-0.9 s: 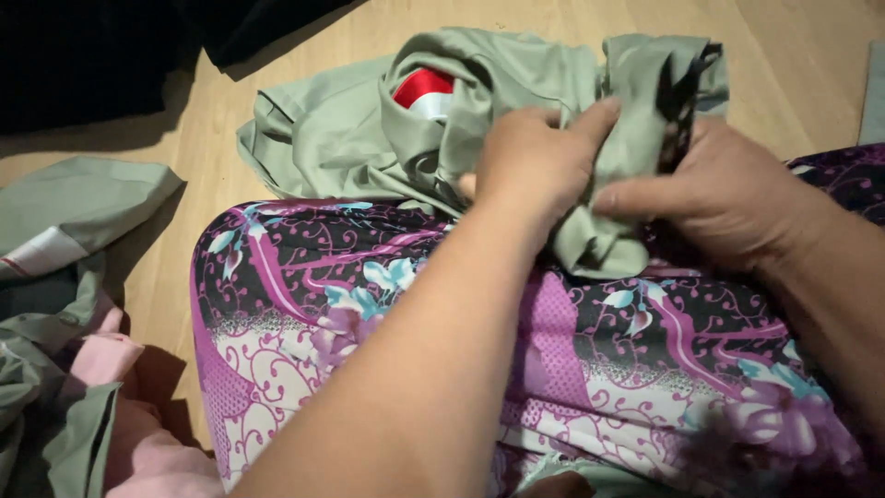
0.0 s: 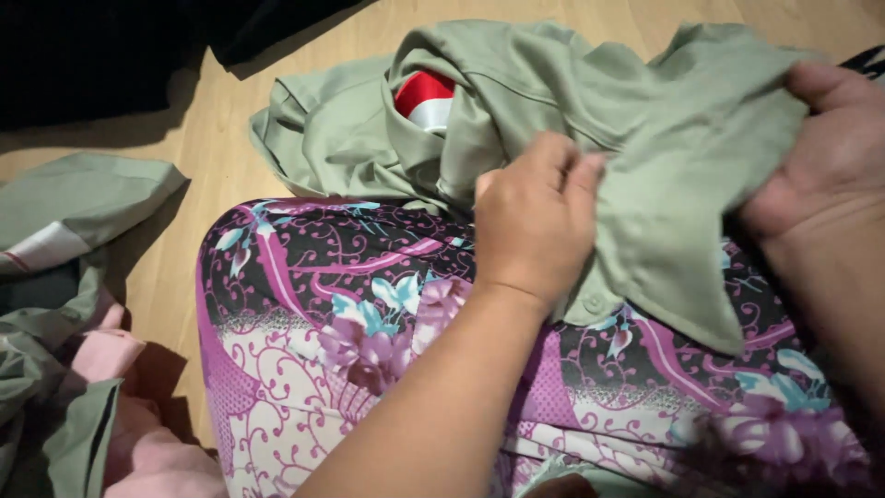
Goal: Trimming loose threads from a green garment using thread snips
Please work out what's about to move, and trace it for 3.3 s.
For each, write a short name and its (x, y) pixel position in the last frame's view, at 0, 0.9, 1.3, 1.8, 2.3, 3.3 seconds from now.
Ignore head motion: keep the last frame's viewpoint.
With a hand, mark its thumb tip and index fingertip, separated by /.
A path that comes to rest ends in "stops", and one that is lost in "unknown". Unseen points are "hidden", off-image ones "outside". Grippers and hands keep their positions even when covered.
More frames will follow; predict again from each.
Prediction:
green shirt with red and white patch: (532, 145) (534, 147) (521, 149) (514, 146) (521, 148) (550, 148)
black thread snips: (860, 65) (860, 58) (815, 72) (783, 75) (767, 79) hidden
left hand: (597, 161)/(577, 172) (606, 181)/(585, 200) (617, 143)/(647, 92) (626, 104)/(628, 122) (684, 182)/(613, 119) (669, 235)/(679, 153)
right hand: (784, 63)/(730, 32) (814, 35)/(697, 46) (701, 120)/(668, 96) (673, 142)/(655, 119) (655, 135)/(659, 127) (796, 82)/(743, 48)

